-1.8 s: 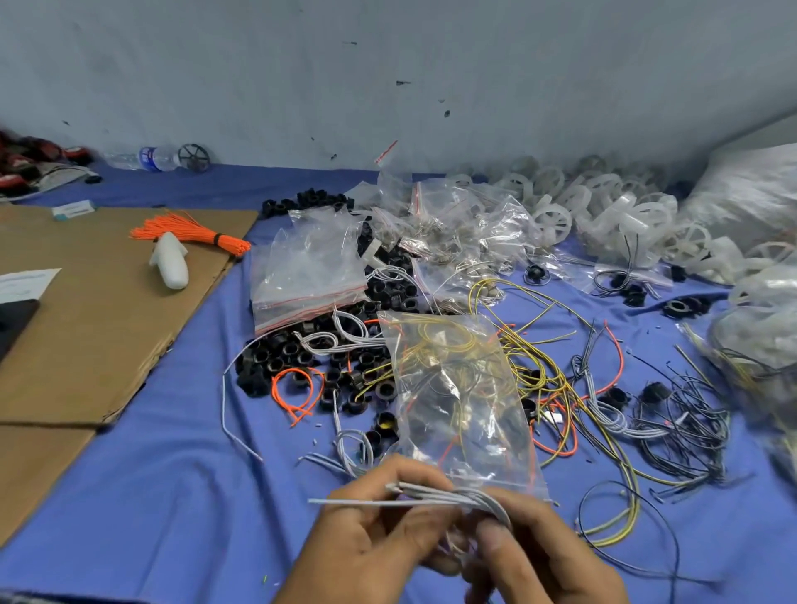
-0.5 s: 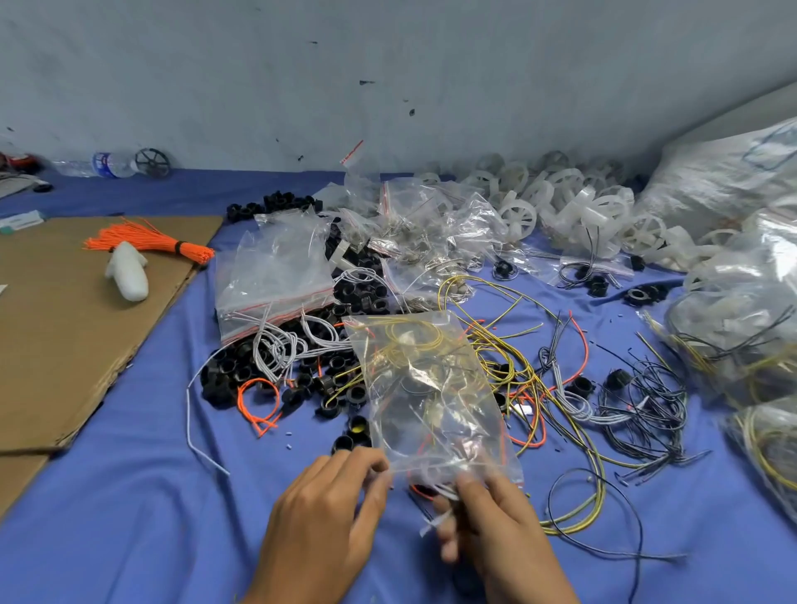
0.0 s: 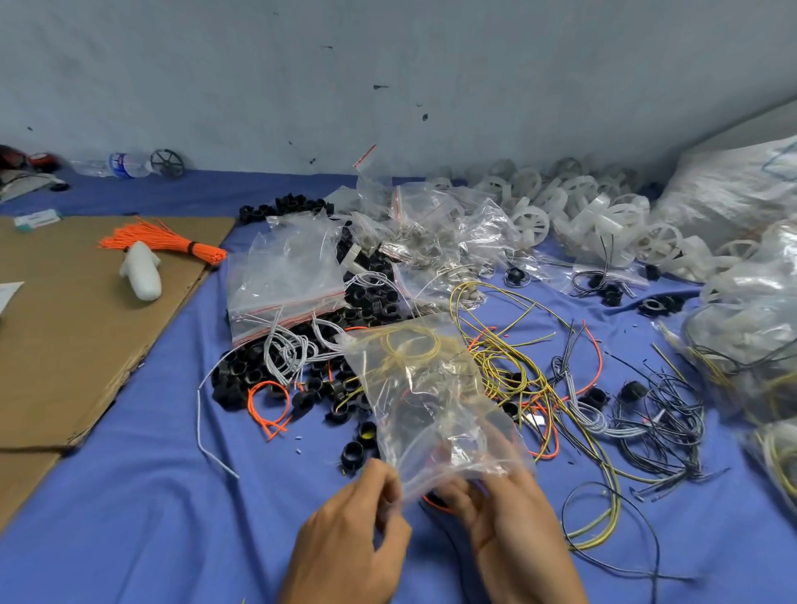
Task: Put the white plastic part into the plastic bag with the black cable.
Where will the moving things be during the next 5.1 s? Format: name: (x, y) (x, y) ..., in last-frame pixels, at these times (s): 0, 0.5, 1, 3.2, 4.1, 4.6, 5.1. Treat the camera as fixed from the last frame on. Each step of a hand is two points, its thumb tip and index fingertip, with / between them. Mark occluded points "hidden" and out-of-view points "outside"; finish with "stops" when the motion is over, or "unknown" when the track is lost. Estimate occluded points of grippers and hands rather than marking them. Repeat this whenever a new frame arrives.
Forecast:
clear zip bag with yellow cable inside: (430, 405) (417, 434) (422, 436) hidden hidden hidden hidden
coiled white cable: (446, 451) (401, 422) (411, 418) stops
left hand: (408, 511)/(398, 486) (451, 581)/(430, 566) (451, 556)/(440, 533) unknown
right hand: (453, 467)/(454, 417) (397, 399)/(393, 375) (624, 487)/(592, 472) unknown

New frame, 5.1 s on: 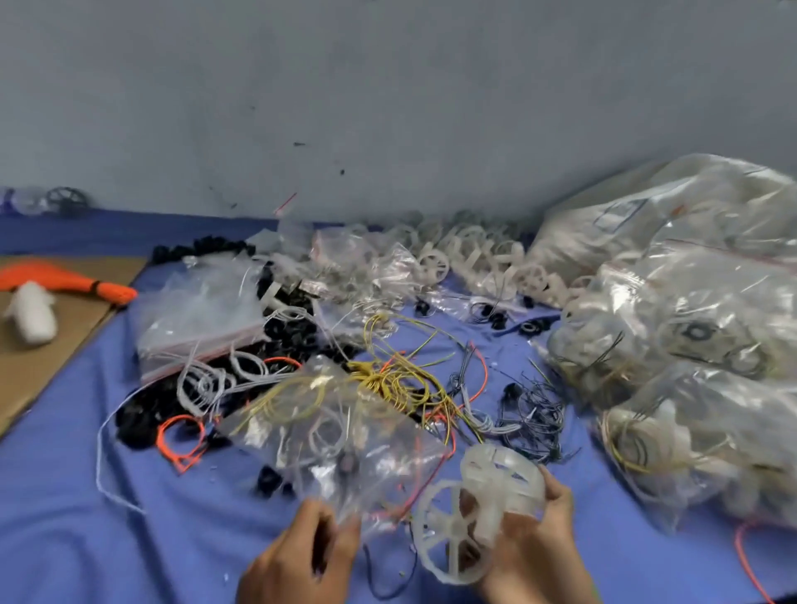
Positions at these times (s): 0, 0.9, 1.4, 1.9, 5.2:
clear zip bag with yellow cable inside: hidden (313, 448) (314, 448) (315, 448) (305, 427)
white plastic wheel part: hidden (376, 496) (326, 462) (283, 432) (294, 412)

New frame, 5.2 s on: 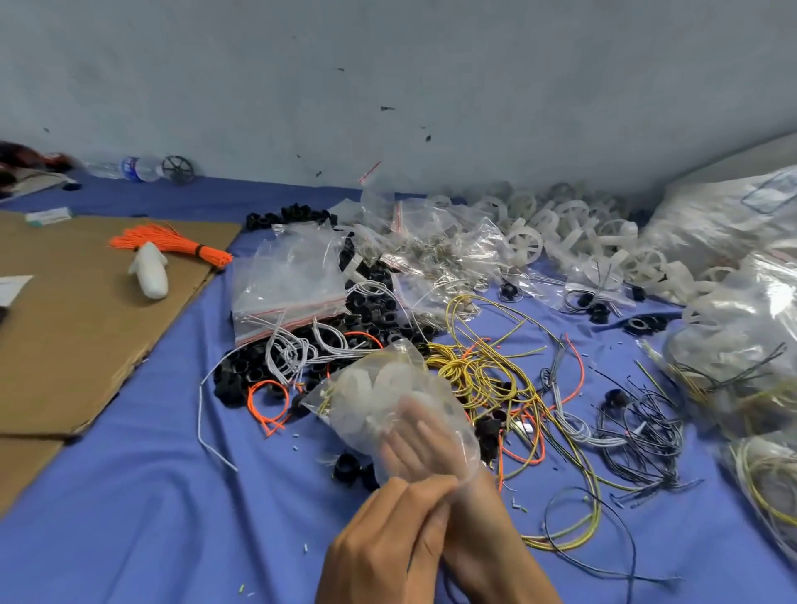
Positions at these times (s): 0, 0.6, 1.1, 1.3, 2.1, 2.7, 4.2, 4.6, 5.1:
clear zip bag with yellow cable inside: (392, 417) (387, 426) (379, 437) (373, 435) (373, 407) (381, 379) (500, 420) (505, 423) (502, 440)
white plastic wheel part: (377, 396) (372, 411) (358, 411) (360, 397) (362, 452) (365, 423) (495, 462) (503, 467) (503, 476)
left hand: (452, 500)/(466, 484) (446, 506)/(460, 491) (451, 524)/(467, 509) (418, 521)/(437, 508) (347, 313)/(347, 308) (328, 303)/(331, 289) (433, 316)/(426, 333) (443, 325)/(442, 336) (436, 334)/(435, 340)
right hand: (426, 422)/(408, 397) (429, 497)/(392, 445) (371, 485)/(369, 469) (386, 489)/(377, 468) (442, 444)/(462, 400) (455, 330)/(471, 345) (432, 321)/(433, 322) (440, 327)/(450, 325) (463, 343)/(468, 341)

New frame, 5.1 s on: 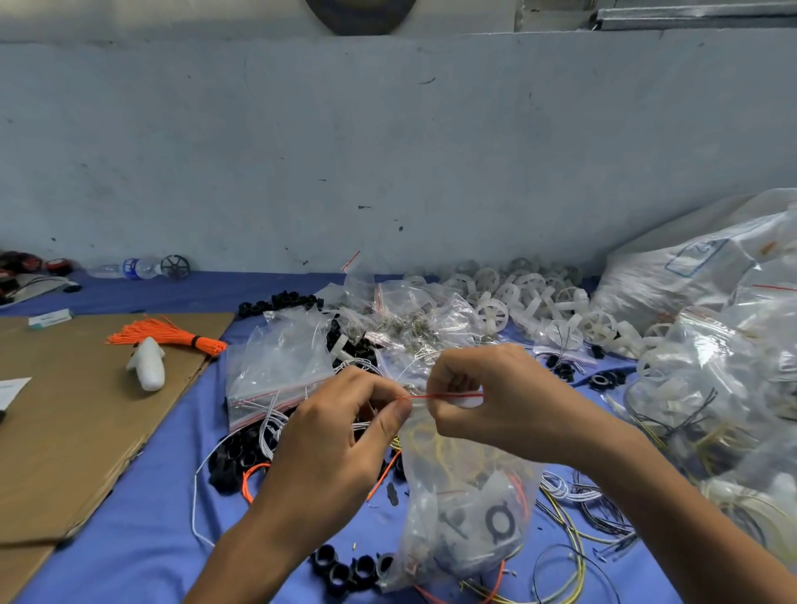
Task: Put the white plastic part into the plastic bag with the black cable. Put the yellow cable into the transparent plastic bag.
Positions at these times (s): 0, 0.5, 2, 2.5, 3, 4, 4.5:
clear zip bag with red seal: (279, 364) (279, 364) (279, 364) hidden hidden (292, 346) (368, 480)
right hand: (430, 411)/(434, 408) (511, 411)/(513, 412) unknown

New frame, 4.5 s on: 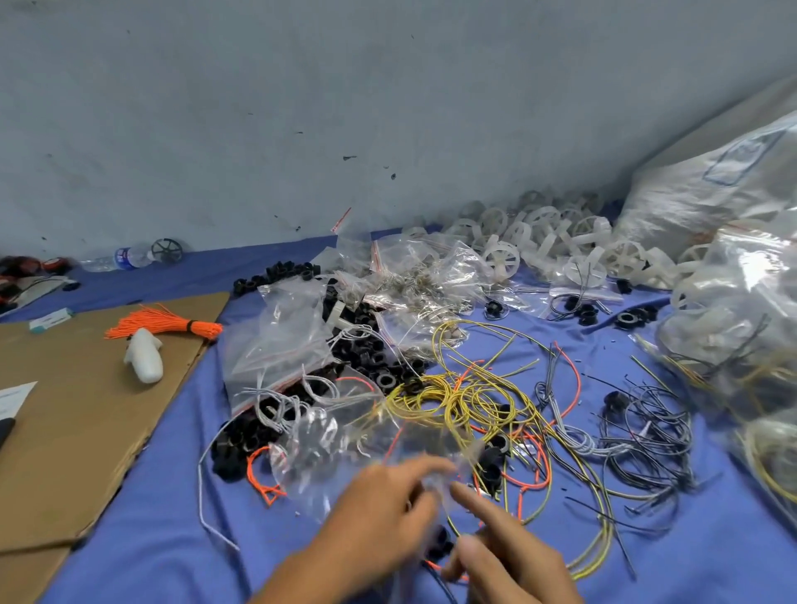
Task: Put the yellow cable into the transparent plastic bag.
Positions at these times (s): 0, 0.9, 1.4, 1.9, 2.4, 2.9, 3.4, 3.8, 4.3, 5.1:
clear zip bag with red seal: (367, 461) (460, 473) (427, 471) (437, 501) (340, 537) (338, 508) (339, 508) (342, 509) stops
coiled black cable: (648, 430) (648, 430) (648, 430) (648, 430) (648, 430) (648, 430) (651, 439) (645, 436) (693, 436) (646, 426)
black plastic ring: (615, 402) (615, 402) (615, 402) (615, 402) (615, 402) (615, 402) (615, 402) (610, 410) (667, 373) (555, 423)
left hand: (437, 489)/(459, 465) (500, 581)/(536, 588) (477, 574)/(487, 521) (442, 571)/(464, 555) (296, 533)/(320, 507) (348, 555)/(363, 504) (342, 546)/(355, 503) (340, 549)/(356, 505) stops

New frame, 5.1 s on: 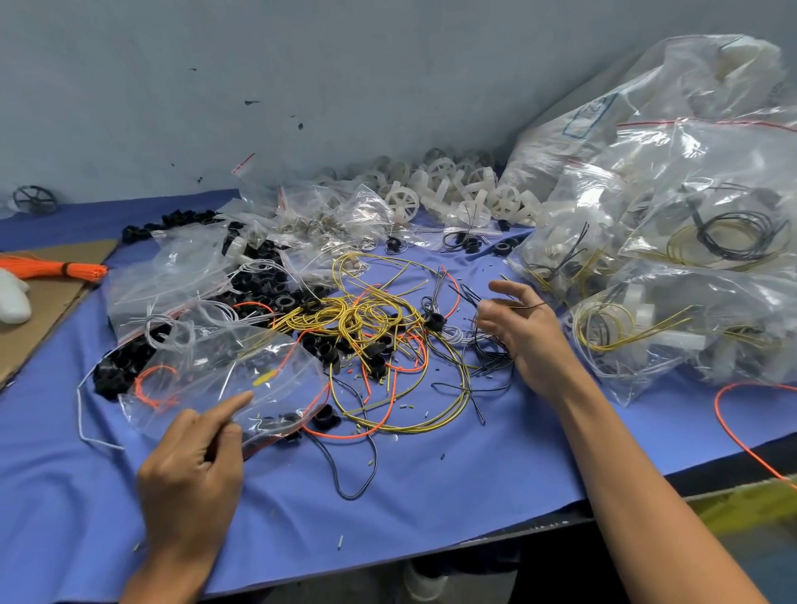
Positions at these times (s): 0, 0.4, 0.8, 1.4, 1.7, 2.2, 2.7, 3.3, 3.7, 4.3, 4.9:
clear zip bag with red seal: (227, 386) (228, 387) (229, 388) (229, 386) (225, 383) (221, 388) (246, 371) (248, 381) stops
coiled black cable: (496, 305) (511, 297) (500, 290) (455, 300) (426, 306) (290, 458) (239, 382) hidden hidden hidden (221, 390)
left hand: (222, 417)/(242, 384) (224, 418)/(244, 386) (224, 418)/(244, 386) (226, 420)/(245, 386) (231, 419)/(249, 388) (237, 413)/(246, 381) (250, 423)/(266, 387) (249, 422)/(259, 378) stops
right hand: (485, 301)/(487, 290) (502, 292)/(502, 297) (499, 309)/(501, 279) (456, 333)/(459, 300) (447, 332)/(433, 313) (320, 430)/(291, 442) (243, 379)/(228, 364) (418, 315)/(401, 317) (442, 333)/(436, 340) (304, 436)/(249, 411) (381, 320)/(390, 322)

